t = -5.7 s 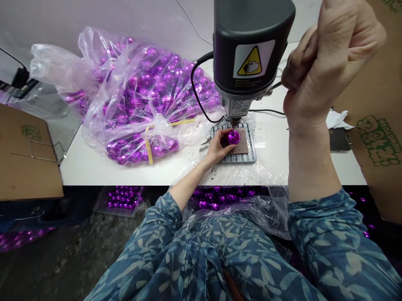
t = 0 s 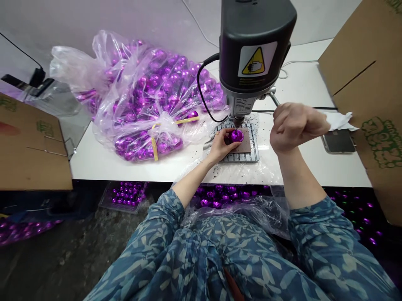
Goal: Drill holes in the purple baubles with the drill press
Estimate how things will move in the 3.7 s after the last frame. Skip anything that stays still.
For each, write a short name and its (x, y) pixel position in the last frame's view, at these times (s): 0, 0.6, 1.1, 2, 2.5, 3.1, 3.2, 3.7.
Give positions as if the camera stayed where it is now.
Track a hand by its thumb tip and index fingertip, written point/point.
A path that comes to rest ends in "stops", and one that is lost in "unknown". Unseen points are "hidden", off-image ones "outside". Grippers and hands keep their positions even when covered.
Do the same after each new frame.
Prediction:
purple bauble: hidden hidden (208, 121) (233, 135) (236, 137) stops
drill press feed lever: (275, 100) (279, 81) (280, 82) (279, 88) (280, 87) (276, 97) (276, 97) (274, 101)
left hand: (241, 143)/(234, 131) (210, 134)/(212, 135) (213, 123)/(206, 118) (236, 143)/(228, 131) (238, 142)/(233, 132) stops
right hand: (297, 102)/(292, 121) outside/(316, 61) outside/(312, 60) (346, 13)/(321, 62) (352, 20)/(321, 64) (310, 88)/(303, 117) (302, 97)/(301, 119) (285, 118)/(282, 131)

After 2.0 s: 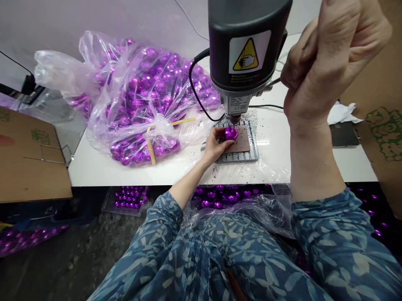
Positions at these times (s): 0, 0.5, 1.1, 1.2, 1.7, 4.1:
clear plastic bag of purple baubles: (146, 100) (146, 100) (146, 100) (146, 100) (146, 100) (138, 103)
drill press feed lever: (276, 82) (276, 81) (273, 92) (273, 92) (272, 96) hidden
left hand: (235, 141)/(225, 129) (237, 141)/(231, 131) (237, 140)/(230, 131) (237, 140)/(230, 131) (238, 140)/(230, 131) (177, 144)/(179, 139)
right hand: outside/(322, 50) outside/(322, 52) (310, 81)/(303, 112) (302, 91)/(301, 115) (283, 115)/(281, 128) unknown

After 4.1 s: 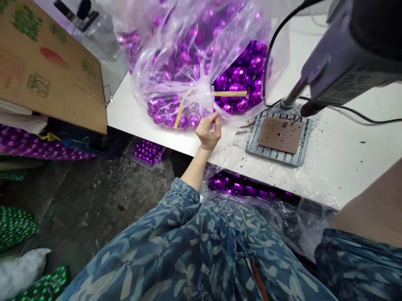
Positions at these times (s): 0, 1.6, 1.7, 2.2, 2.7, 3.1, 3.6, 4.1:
purple bauble: hidden (254, 133) (262, 127) (278, 127) (284, 131) stops
left hand: (216, 121)/(219, 116) (256, 133)/(250, 126) (265, 130)/(256, 121) (279, 135)/(273, 121) (287, 140)/(282, 125) (288, 141)/(283, 125) (287, 140)/(284, 125) (286, 138)/(280, 125)

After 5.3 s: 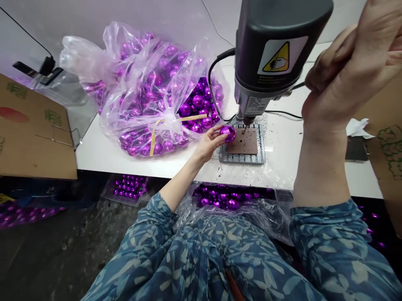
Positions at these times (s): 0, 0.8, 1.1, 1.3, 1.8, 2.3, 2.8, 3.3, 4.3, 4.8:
purple bauble: (228, 133) (241, 135) (244, 138) (244, 137) (243, 137) (243, 137) (234, 188) hidden hidden hidden
purple bauble: hidden hidden hidden hidden hidden hidden hidden (210, 121) (239, 135) (244, 137)
drill press feed lever: (300, 85) (300, 88) (298, 89) (297, 91) (294, 98) (292, 102) (300, 84) (300, 85) stops
left hand: (227, 133)/(224, 126) (244, 141)/(238, 132) (247, 145)/(240, 132) (246, 144)/(240, 132) (247, 144)/(240, 132) (247, 144)/(239, 132) (234, 180)/(230, 171) (215, 126)/(210, 115) (243, 142)/(237, 130) (248, 142)/(244, 129)
right hand: outside/(350, 54) outside/(353, 63) outside/(351, 70) (384, 29)/(340, 90) (331, 94)/(325, 119) (315, 111)/(306, 129) outside/(345, 60) outside/(338, 59) outside/(350, 63) outside/(354, 63)

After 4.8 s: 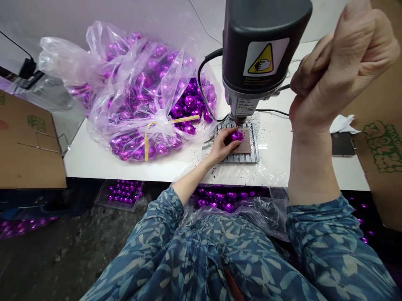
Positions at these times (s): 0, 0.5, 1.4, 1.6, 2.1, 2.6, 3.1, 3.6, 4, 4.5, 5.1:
purple bauble: (237, 136) (237, 135) (237, 136) (237, 136) (229, 163) hidden hidden hidden hidden hidden hidden
purple bauble: hidden hidden hidden hidden hidden (208, 113) (214, 133) (234, 135) (237, 136) stops
drill press feed lever: (285, 88) (282, 91) (279, 100) (279, 101) (285, 87) (284, 85) (284, 86) (285, 88) (285, 89) (281, 97) (278, 102)
left hand: (241, 141)/(237, 129) (241, 141)/(234, 131) (241, 141)/(234, 131) (241, 142)/(234, 131) (237, 169)/(230, 160) (214, 114)/(213, 109) (215, 132)/(212, 125) (238, 143)/(232, 130) stops
right hand: outside/(336, 63) (357, 30)/(329, 87) (298, 113)/(291, 125) (291, 120)/(286, 131) outside/(333, 59) outside/(327, 67) outside/(334, 66) (374, 3)/(327, 72) (368, 8)/(325, 77) (326, 81)/(312, 115) (290, 120)/(284, 129)

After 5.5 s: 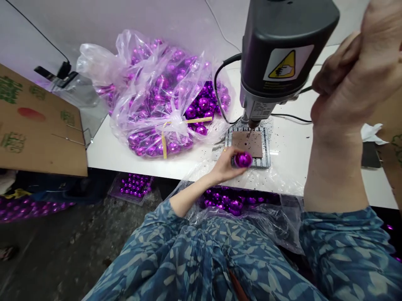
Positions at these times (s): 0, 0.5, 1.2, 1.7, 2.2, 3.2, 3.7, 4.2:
purple bauble: (202, 130) (216, 132) (237, 136) (245, 135) (248, 140) (248, 140) (238, 169) hidden
drill press feed lever: (306, 89) (306, 90) (304, 93) (304, 94) (302, 95) (295, 108) (303, 94) hidden
left hand: (249, 170)/(243, 156) (204, 128)/(202, 125) (235, 130)/(233, 125) (246, 137)/(243, 128) (250, 148)/(247, 134) (251, 148)/(247, 134) (244, 179)/(242, 167) (210, 120)/(216, 116)
right hand: outside/(348, 58) outside/(348, 70) (398, 3)/(350, 72) (393, 14)/(347, 75) (396, 24)/(350, 87) (310, 125)/(305, 137) (396, 12)/(343, 73) unknown

